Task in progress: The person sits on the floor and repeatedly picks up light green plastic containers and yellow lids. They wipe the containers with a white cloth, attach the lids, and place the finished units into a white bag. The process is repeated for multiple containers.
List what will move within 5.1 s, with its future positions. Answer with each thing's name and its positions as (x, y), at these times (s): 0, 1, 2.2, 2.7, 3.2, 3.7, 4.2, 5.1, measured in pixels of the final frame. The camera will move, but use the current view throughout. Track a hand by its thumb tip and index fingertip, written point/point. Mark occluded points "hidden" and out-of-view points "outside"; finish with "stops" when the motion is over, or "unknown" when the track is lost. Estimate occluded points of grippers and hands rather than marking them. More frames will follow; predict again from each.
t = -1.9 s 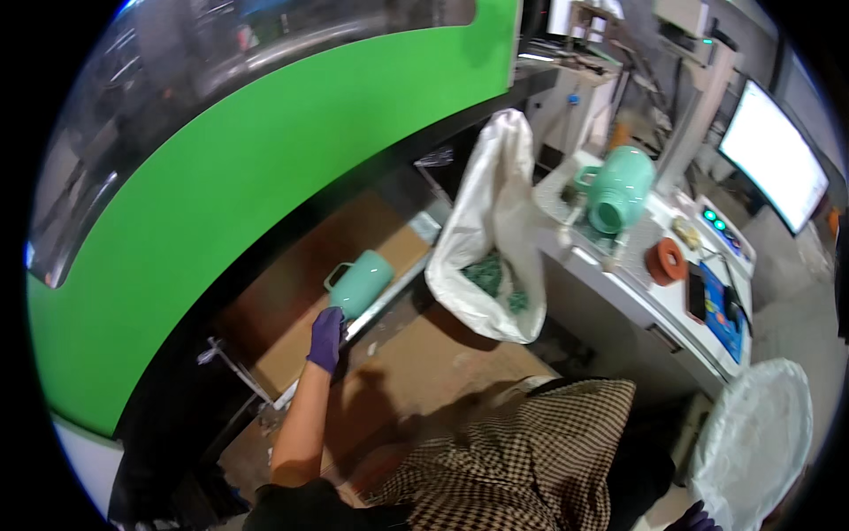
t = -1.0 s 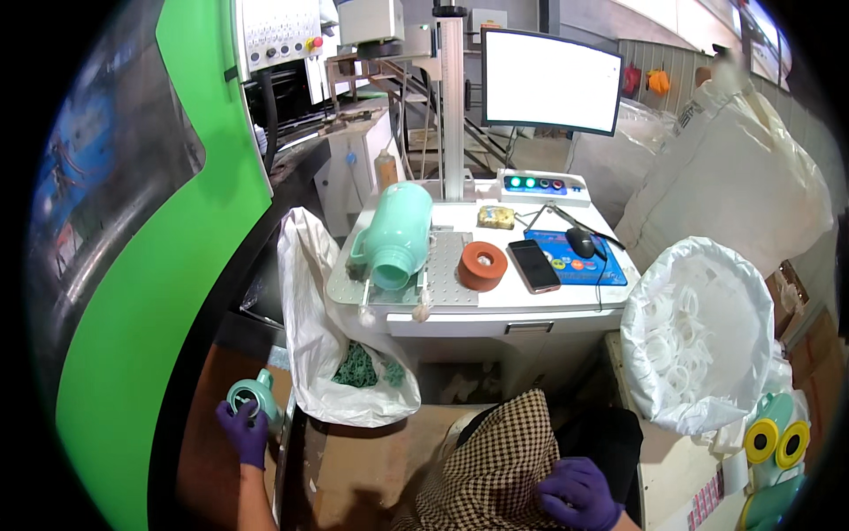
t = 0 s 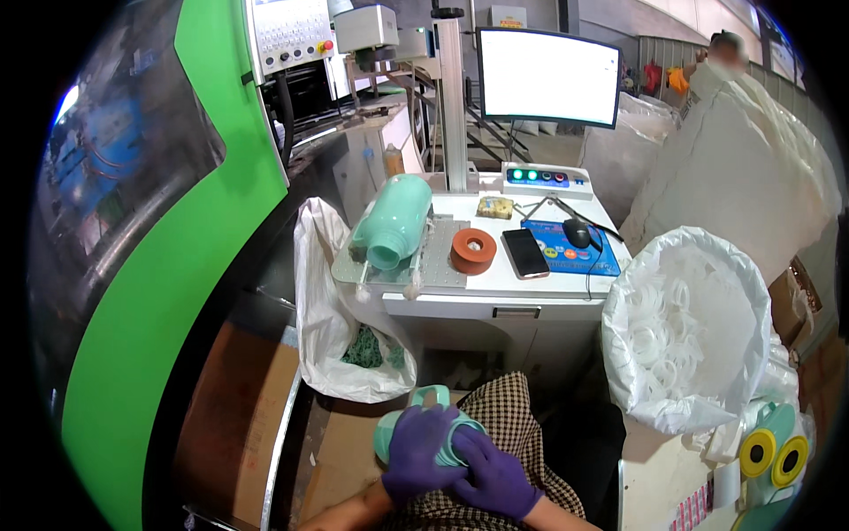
light green plastic container: (424, 435) (427, 426) (442, 426) (439, 423) (421, 421) (456, 416) (474, 432) (500, 448)
left hand: (469, 463)/(455, 413) (487, 466)/(491, 419) (465, 459)/(450, 444) (463, 447)/(442, 404) (460, 457)/(460, 409) (466, 458)/(474, 424) (438, 493)/(456, 497) (480, 500)/(503, 507)
right hand: (455, 475)/(456, 443) (525, 481)/(521, 472) (682, 355)/(684, 344) (524, 459)/(529, 427) (461, 453)/(453, 444) (476, 476)/(472, 466) (671, 529)/(677, 528) (534, 415)/(543, 416)

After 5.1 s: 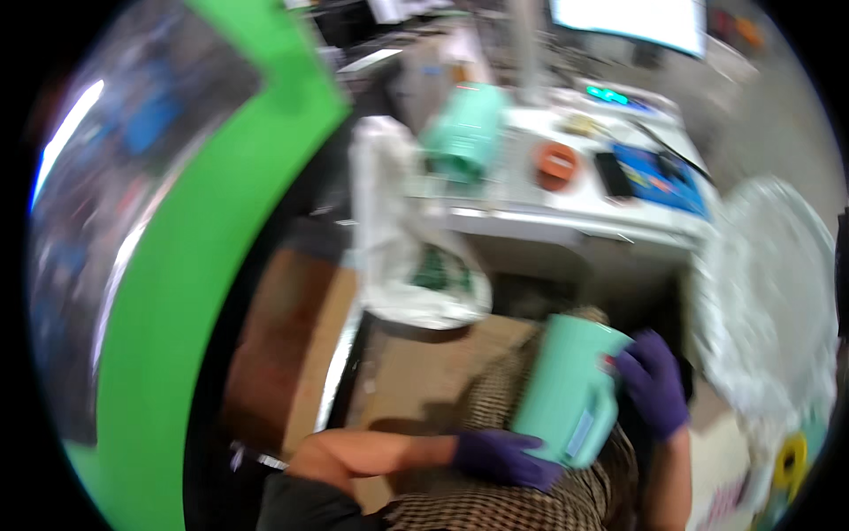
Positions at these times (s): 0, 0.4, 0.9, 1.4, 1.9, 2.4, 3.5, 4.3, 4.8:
light green plastic container: (570, 392) (531, 344) (372, 341) (367, 241) (478, 136) (473, 131) hidden (476, 127) (476, 127)
light green plastic container: (466, 133) (466, 133) (466, 133) (520, 149) (653, 418) (589, 436) (577, 363) (588, 393) (625, 387)
left hand: (538, 448)/(560, 459) (502, 430)/(511, 394) (355, 405)/(326, 385) (389, 325)/(344, 313) (492, 188)/(482, 162) (496, 174)/(462, 134) (516, 296)/(523, 274) (503, 318)/(528, 313) (509, 344)/(522, 340)
right hand: (619, 363)/(627, 365) (652, 374)/(670, 347) (515, 206)/(490, 184) (588, 202)/(581, 189) (739, 471)/(741, 448) (631, 468)/(643, 447) unknown

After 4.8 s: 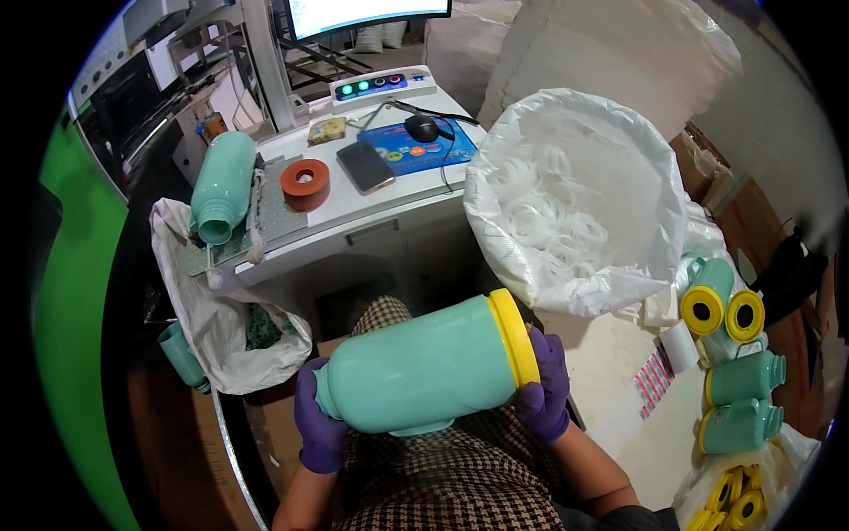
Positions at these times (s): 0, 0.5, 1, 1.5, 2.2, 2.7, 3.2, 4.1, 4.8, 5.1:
light green plastic container: (418, 369) (405, 406) (528, 414) (721, 238) hidden hidden (705, 245) stops
light green plastic container: (183, 356) (183, 356) (183, 356) (183, 356) (178, 351) (179, 397) (248, 396) (315, 382) (313, 383) (310, 410)
yellow round lid: (515, 340) (521, 414) (619, 401) (695, 267) hidden hidden hidden hidden (685, 276) (685, 276)
left hand: (321, 375)/(333, 364) (269, 376)/(304, 360) (375, 429)/(394, 370) (394, 382)/(399, 353) (197, 377)/(183, 363) (188, 403)/(188, 404) (214, 431)/(214, 409) (388, 410)/(348, 364) (393, 407)/(370, 361) (349, 415)/(311, 390)
right hand: (526, 387)/(527, 324) (644, 379)/(610, 330) (557, 448)/(567, 400) (707, 277)/(696, 269) (535, 334)/(529, 321) (473, 367)/(453, 359) (345, 435)/(331, 340) (375, 429)/(358, 399) (395, 413)/(393, 407) (615, 403)/(601, 410)

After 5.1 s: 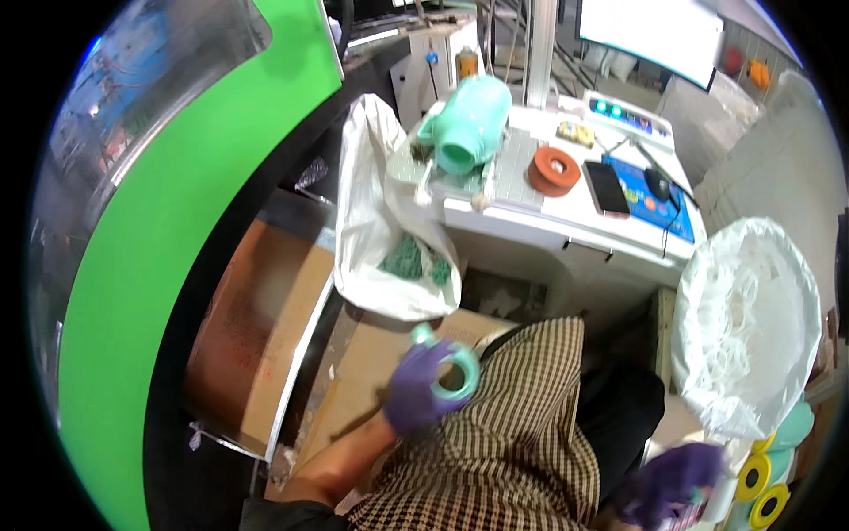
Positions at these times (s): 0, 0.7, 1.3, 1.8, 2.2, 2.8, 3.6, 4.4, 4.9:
light green plastic container: (444, 368) (450, 381) (479, 365) (458, 366) (467, 349) (448, 346) (507, 365) (563, 395) (552, 396)
translucent white ring: hidden hidden hidden (535, 371) (484, 385) hidden hidden hidden hidden
left hand: (468, 391)/(455, 350) (449, 406)/(432, 361) (477, 399)/(462, 352) (483, 397)/(462, 337) (488, 399)/(483, 325) (498, 404)/(504, 351) (508, 395)/(513, 359) (483, 456)/(502, 466) (485, 469)/(510, 493)
right hand: (696, 500)/(688, 500) (594, 349)/(609, 319) (746, 311)/(750, 300) (532, 394)/(540, 385) (477, 424)/(481, 393) (489, 397)/(484, 386) (484, 419)/(481, 395) (673, 504)/(676, 508) (624, 392)/(623, 393)

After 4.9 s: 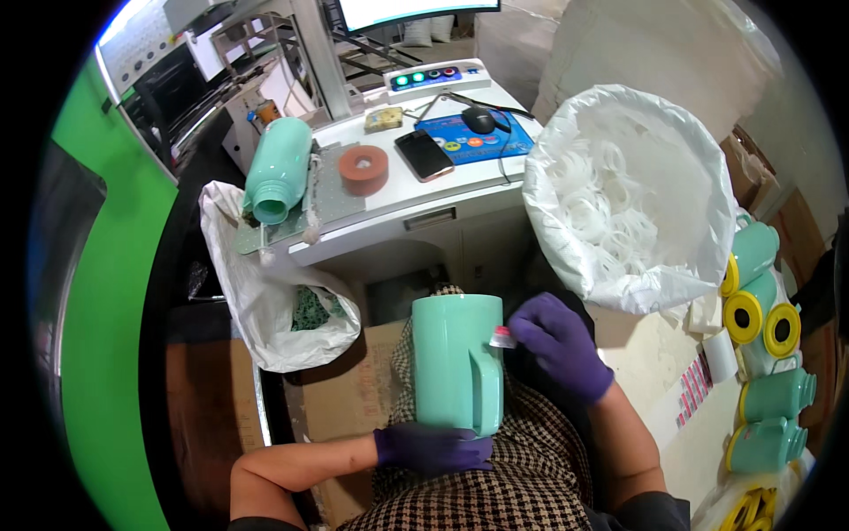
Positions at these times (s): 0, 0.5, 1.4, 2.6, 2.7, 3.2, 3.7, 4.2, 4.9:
light green plastic container: (279, 169) (279, 169) (414, 342) (476, 400) (483, 402) (462, 374) (502, 344) (459, 357) (471, 385)
light green plastic container: (458, 368) (435, 363) (227, 234) (280, 168) stops
yellow round lid: hidden hidden hidden hidden hidden hidden hidden (594, 340) (595, 369)
small red and white sticker: (503, 337) (453, 310) hidden hidden hidden hidden hidden hidden hidden
left hand: (455, 456)/(490, 466) (425, 423)/(443, 416) (274, 294)/(234, 284) (447, 425)/(462, 355) (438, 413)/(444, 341) (394, 311)/(400, 289) (411, 324)/(425, 311) (364, 346)/(389, 337) (370, 365)/(383, 347)
right hand: (519, 331)/(521, 332) (480, 297)/(500, 268) (538, 363)/(542, 342) (500, 447)/(506, 405) (522, 451)/(528, 412) (725, 492)/(735, 486) (570, 349)/(573, 313) (568, 324)/(552, 287) (632, 337)/(596, 288)

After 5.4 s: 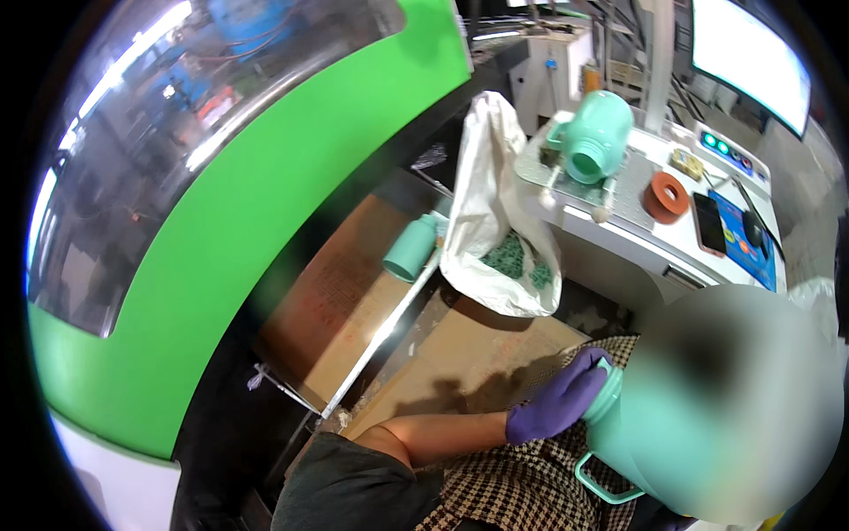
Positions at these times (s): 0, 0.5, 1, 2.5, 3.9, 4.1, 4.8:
light green plastic container: (413, 247) (413, 247) (413, 247) (426, 229) (418, 232) (551, 327) (614, 370)
left hand: (591, 383)/(607, 363) (629, 521)/(670, 480) (608, 423)/(628, 410) (421, 246)/(423, 249) (380, 271)/(385, 258) (445, 363)/(447, 363) (525, 377)/(537, 357)

